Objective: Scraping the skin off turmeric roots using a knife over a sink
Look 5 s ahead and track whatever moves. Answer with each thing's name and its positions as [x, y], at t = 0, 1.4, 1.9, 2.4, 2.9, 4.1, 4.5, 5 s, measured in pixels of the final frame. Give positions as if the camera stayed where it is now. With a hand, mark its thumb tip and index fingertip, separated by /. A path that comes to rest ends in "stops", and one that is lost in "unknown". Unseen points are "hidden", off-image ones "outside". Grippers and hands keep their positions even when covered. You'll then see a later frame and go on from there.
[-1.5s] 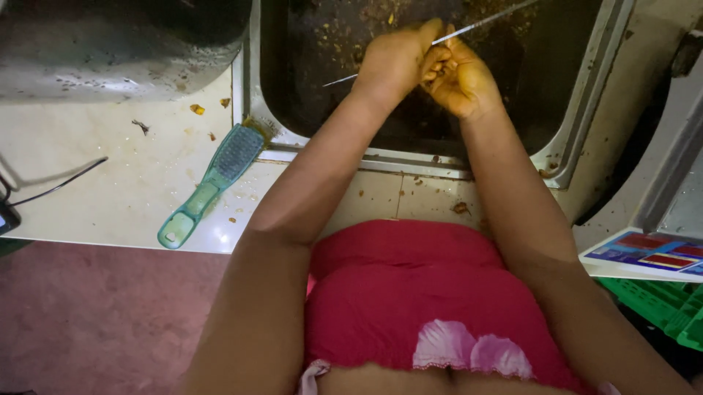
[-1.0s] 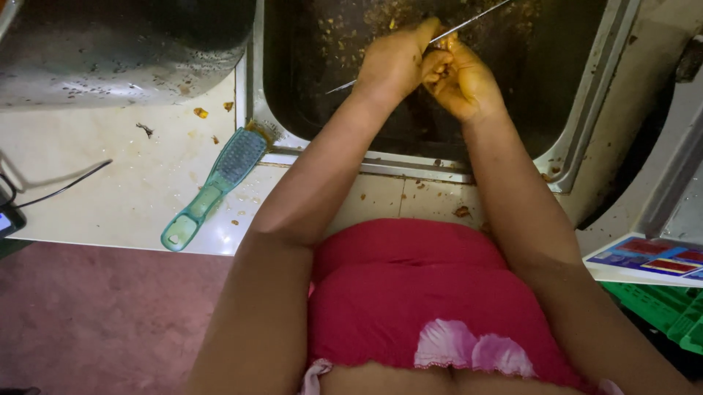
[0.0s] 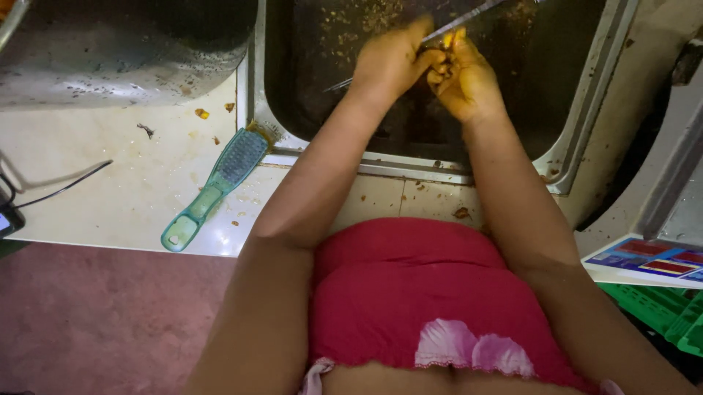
steel kitchen knife: [431, 37] [414, 31] [432, 44] [432, 40] [433, 43] [417, 32] [417, 26] [416, 26]
orange turmeric root: [451, 41] [432, 39] [443, 48] [444, 47] [443, 48] [446, 31] [448, 22] [445, 31]
left hand: [439, 57]/[428, 34] [436, 55]/[420, 23] [444, 52]/[430, 41] [440, 54]/[429, 39] [440, 55]/[436, 37] [443, 35]/[437, 21] [445, 31]/[441, 10] [432, 29]/[427, 31]
right hand: [454, 30]/[448, 37] [438, 40]/[437, 29] [441, 41]/[445, 43] [442, 42]/[444, 39] [438, 43]/[448, 46] [449, 30]/[451, 24] [446, 24]/[459, 18] [442, 35]/[440, 33]

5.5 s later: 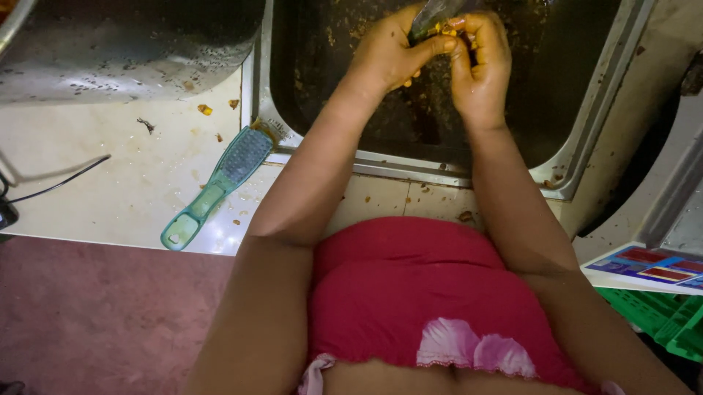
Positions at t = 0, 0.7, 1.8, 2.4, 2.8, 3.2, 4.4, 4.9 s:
steel kitchen knife: [422, 29] [458, 54] [456, 45] [419, 25] [433, 34] [458, 45] [457, 37] [455, 39]
orange turmeric root: [450, 27] [465, 25] hidden [469, 27] [457, 33] [465, 17] [455, 21] [457, 22]
left hand: [453, 41]/[448, 20] [481, 75]/[460, 13] [473, 57]/[454, 22] [445, 19]/outside [459, 46]/[438, 10] [475, 60]/[456, 10] [470, 51]/[449, 22] [473, 53]/[451, 28]
right hand: [455, 34]/[454, 29] [465, 43]/[470, 28] [459, 44]/[465, 49] [478, 28]/[475, 16] [461, 37]/[459, 21] [473, 33]/[479, 21] [458, 47]/[464, 29] [459, 39]/[463, 27]

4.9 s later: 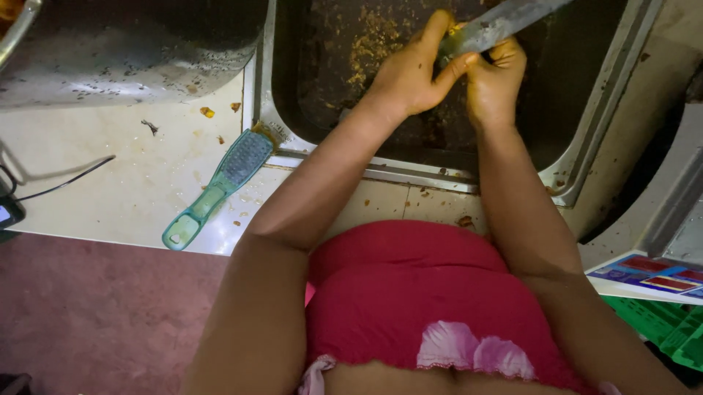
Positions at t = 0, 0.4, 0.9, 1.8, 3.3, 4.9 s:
steel kitchen knife: [456, 44] [450, 32] [460, 45] [416, 15] [399, 4] [374, 3]
orange turmeric root: [458, 27] [469, 31] [459, 30] [390, 51] [397, 46] hidden
left hand: [473, 59]/[452, 34] [458, 33]/[453, 15] [475, 60]/[454, 23] [416, 29]/outside [397, 29]/outside [386, 5]/outside
right hand: [460, 44]/[465, 32] [472, 32]/[469, 24] [458, 49]/[460, 32] [392, 55]/[395, 56] [401, 54]/[398, 55] [475, 3]/outside

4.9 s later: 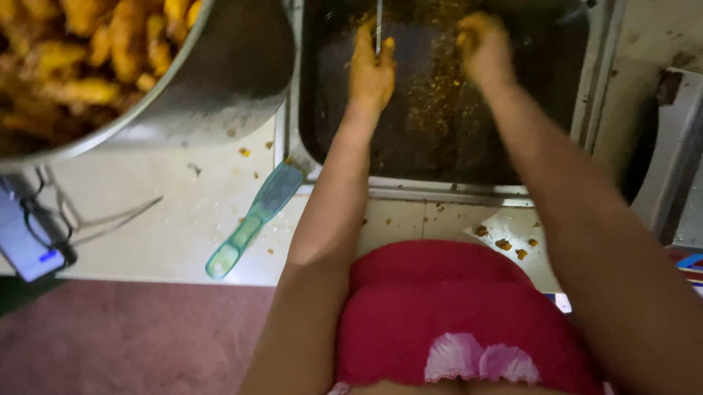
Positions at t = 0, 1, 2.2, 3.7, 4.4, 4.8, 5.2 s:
steel kitchen knife: [379, 38] [393, 47] [406, 61] [403, 66] [414, 71] [423, 78] [400, 55]
small clump of turmeric bits: hidden hidden [447, 83] [424, 75] [439, 78] [436, 83] [441, 73]
left hand: [390, 38]/[380, 17] [401, 48]/[395, 25] [429, 77]/[421, 64] [425, 76]/[421, 72] [435, 84]/[412, 59] [430, 89]/[428, 72] [415, 60]/[402, 41]
right hand: [464, 32]/[457, 25] [421, 97]/[411, 88] [476, 65]/[440, 57] [428, 81]/[432, 72] [444, 77]/[437, 62] [435, 86]/[434, 77] [447, 73]/[443, 64]

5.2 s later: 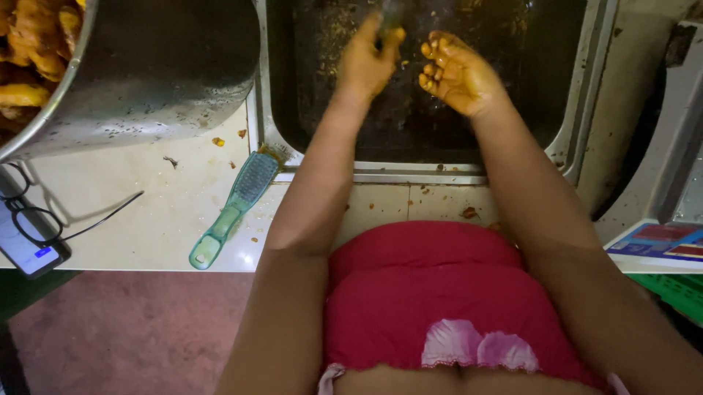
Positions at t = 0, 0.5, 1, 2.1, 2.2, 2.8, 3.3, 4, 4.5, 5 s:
steel kitchen knife: [387, 30] [399, 32] [368, 14] [382, 22] [387, 25] [422, 45] [395, 46] [405, 35] [447, 66] [439, 58]
small brown-skinned turmeric root: hidden hidden hidden [433, 62] [433, 62] [437, 61] [437, 64] [458, 40] [452, 42] [456, 68]
left hand: [403, 35]/[389, 13] [408, 41]/[402, 29] [380, 19]/outside [400, 28]/[396, 18] [407, 34]/[401, 16] [439, 66]/[430, 39] [415, 66]/[403, 48] [421, 31]/[404, 15] [467, 84]/[445, 27] [459, 71]/[429, 38]
right hand: [439, 47]/[435, 37] [432, 50]/[433, 40] [449, 68]/[454, 45] [474, 37]/[420, 49] [475, 37]/[421, 49] [458, 43]/[419, 48] [434, 73]/[431, 54] [456, 45]/[454, 13] [466, 34]/[457, 27] [438, 58]/[440, 68]

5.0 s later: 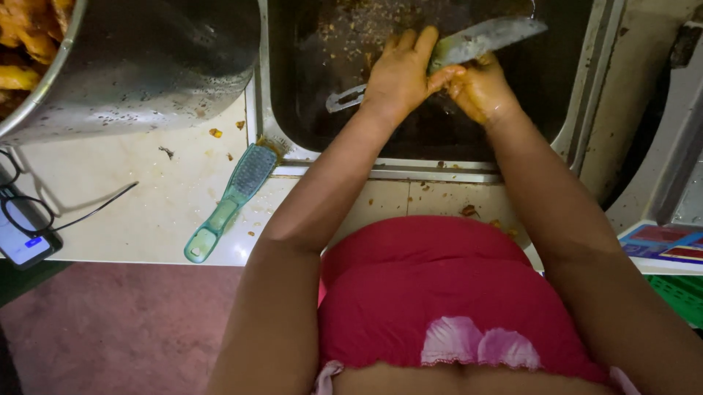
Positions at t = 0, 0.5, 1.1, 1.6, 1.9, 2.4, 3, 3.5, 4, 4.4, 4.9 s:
steel kitchen knife: [442, 55] [442, 49] [441, 52] [443, 58] [430, 57] [432, 60] [433, 62] [431, 55] [411, 51] [444, 59] [439, 53]
small brown-skinned turmeric root: [458, 66] [453, 58] [456, 64] [447, 42] [445, 60] [445, 62] [445, 62] [448, 52] [437, 52] [450, 49] [452, 61]
left hand: [461, 70]/[432, 34] [453, 58]/[439, 23] [453, 62]/[437, 32] [454, 65]/[442, 33] [443, 51]/[430, 40] [433, 70]/[435, 48] [429, 73]/[434, 51] [430, 67]/[436, 34] [424, 53]/[423, 38] [458, 66]/[445, 26] [449, 65]/[445, 35]
right hand: [440, 56]/[442, 65] [457, 44]/[465, 42] [438, 53]/[435, 61] [450, 54]/[449, 47] [441, 61]/[429, 59] [446, 58]/[441, 63] [444, 60]/[444, 58] [446, 56]/[450, 49] [441, 54]/[435, 53] [455, 46]/[450, 45] [446, 62]/[456, 61]

